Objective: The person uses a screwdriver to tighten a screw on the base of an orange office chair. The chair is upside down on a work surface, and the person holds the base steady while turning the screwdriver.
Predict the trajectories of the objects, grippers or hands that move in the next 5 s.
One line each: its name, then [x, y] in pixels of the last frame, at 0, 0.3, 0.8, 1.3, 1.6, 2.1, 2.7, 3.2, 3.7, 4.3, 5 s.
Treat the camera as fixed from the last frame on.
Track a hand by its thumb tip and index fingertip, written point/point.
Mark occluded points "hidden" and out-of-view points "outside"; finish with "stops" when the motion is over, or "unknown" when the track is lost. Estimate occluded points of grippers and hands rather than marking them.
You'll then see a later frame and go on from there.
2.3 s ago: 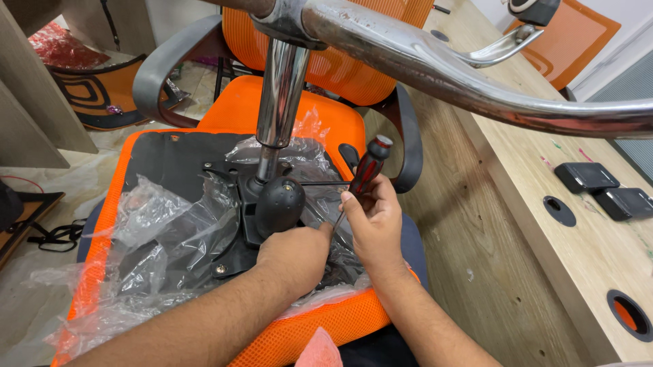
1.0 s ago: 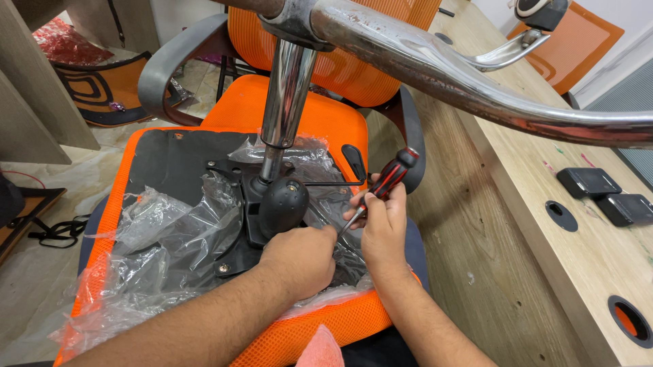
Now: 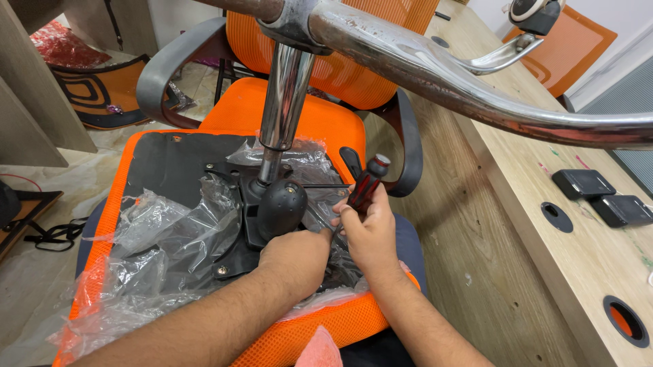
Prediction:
left hand: [310, 264]/[320, 245] [309, 266]/[318, 247] [312, 260]/[316, 247] [321, 252]/[325, 236] [325, 250]/[326, 241] [310, 263]/[321, 243] [309, 262]/[317, 247] [309, 263]/[318, 248] [310, 264]/[317, 249] [310, 264]/[317, 249] [312, 259]/[317, 247]
right hand: [345, 207]/[352, 188] [339, 202]/[361, 193] [336, 206]/[347, 197] [356, 207]/[352, 184] [355, 194]/[365, 189] [340, 205]/[357, 194] [342, 203]/[356, 189] [340, 203]/[349, 192] [347, 210]/[342, 187] [348, 208]/[343, 188] [339, 212]/[343, 192]

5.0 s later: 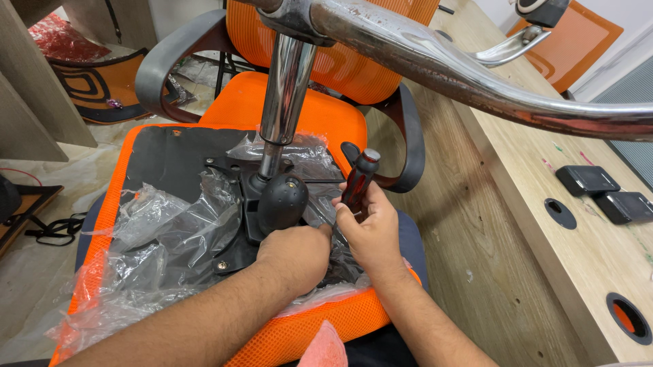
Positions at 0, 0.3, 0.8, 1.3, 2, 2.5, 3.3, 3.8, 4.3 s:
red and black screwdriver: [354, 190] [365, 187] [367, 188] [368, 192] [378, 197] [373, 190] [370, 191] [370, 196] [369, 205]
left hand: [314, 254]/[318, 242] [314, 255]/[318, 243] [310, 261]/[317, 243] [311, 260]/[318, 244] [310, 256]/[318, 243] [329, 257]/[322, 244] [329, 255]/[321, 246] [325, 256]/[319, 246] [322, 257]/[313, 248]
right hand: [341, 207]/[345, 187] [348, 193]/[351, 187] [349, 196]/[351, 192] [345, 198]/[353, 195] [352, 196]/[357, 202] [355, 193]/[355, 190] [347, 206]/[353, 200] [348, 208]/[357, 198] [347, 217]/[356, 205]

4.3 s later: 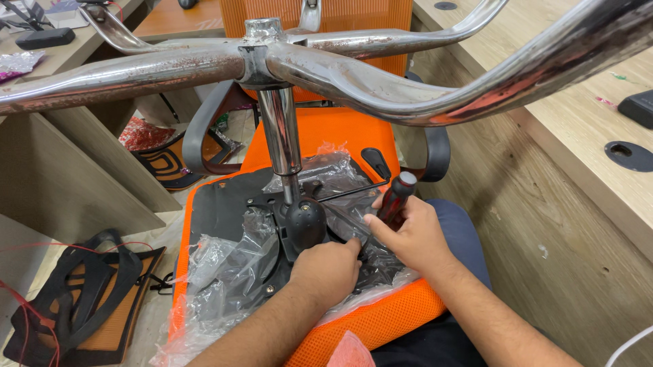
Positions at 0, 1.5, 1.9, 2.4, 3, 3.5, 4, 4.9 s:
right hand: [371, 223]/[378, 209] [380, 221]/[378, 199] [373, 218]/[376, 200] [375, 209]/[381, 209] [373, 218]/[379, 202] [366, 228]/[372, 214] [367, 232]/[373, 219] [381, 224]/[379, 203]

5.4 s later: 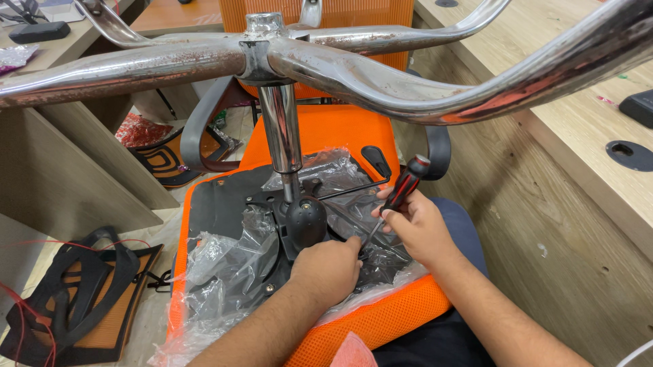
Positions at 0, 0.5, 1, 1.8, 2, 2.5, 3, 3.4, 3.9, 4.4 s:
right hand: [385, 212]/[382, 196] [387, 206]/[387, 194] [391, 203]/[391, 194] [380, 209]/[386, 193] [381, 206]/[389, 194] [386, 210]/[385, 191] [392, 206]/[392, 193] [388, 198]/[395, 194] [397, 200]/[397, 192] [397, 202]/[394, 192]

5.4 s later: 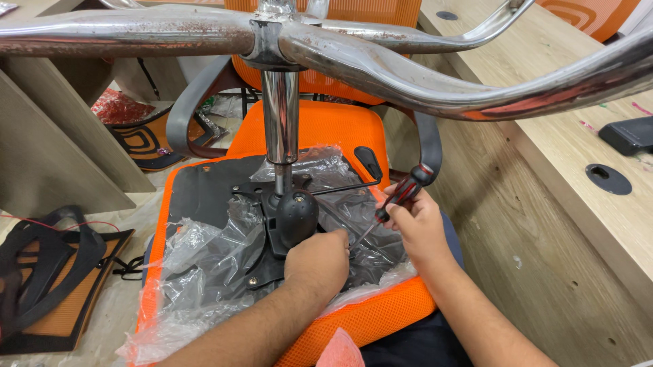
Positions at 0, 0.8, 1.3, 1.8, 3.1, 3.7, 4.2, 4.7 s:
right hand: [391, 206]/[390, 193] [385, 200]/[389, 202] [380, 201]/[385, 200] [374, 207]/[379, 203] [384, 201]/[384, 203] [383, 200]/[384, 206] [375, 208]/[375, 205] [380, 219]/[370, 201]

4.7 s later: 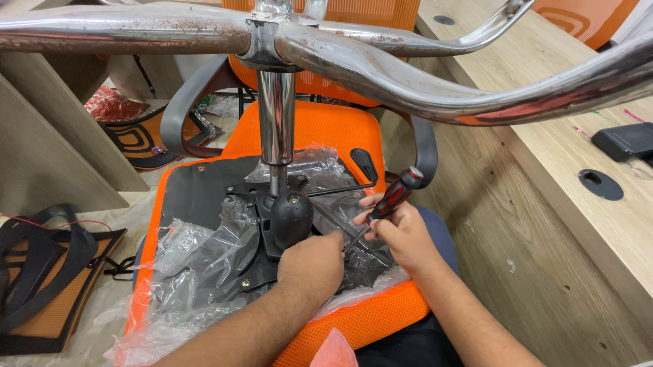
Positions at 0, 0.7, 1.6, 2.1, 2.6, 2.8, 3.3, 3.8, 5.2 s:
right hand: [375, 221]/[365, 203] [367, 217]/[370, 205] [377, 215]/[374, 205] [377, 217]/[370, 200] [369, 213]/[367, 205] [372, 210]/[371, 203] [372, 214]/[371, 201] [376, 212]/[374, 197] [380, 205]/[377, 209]

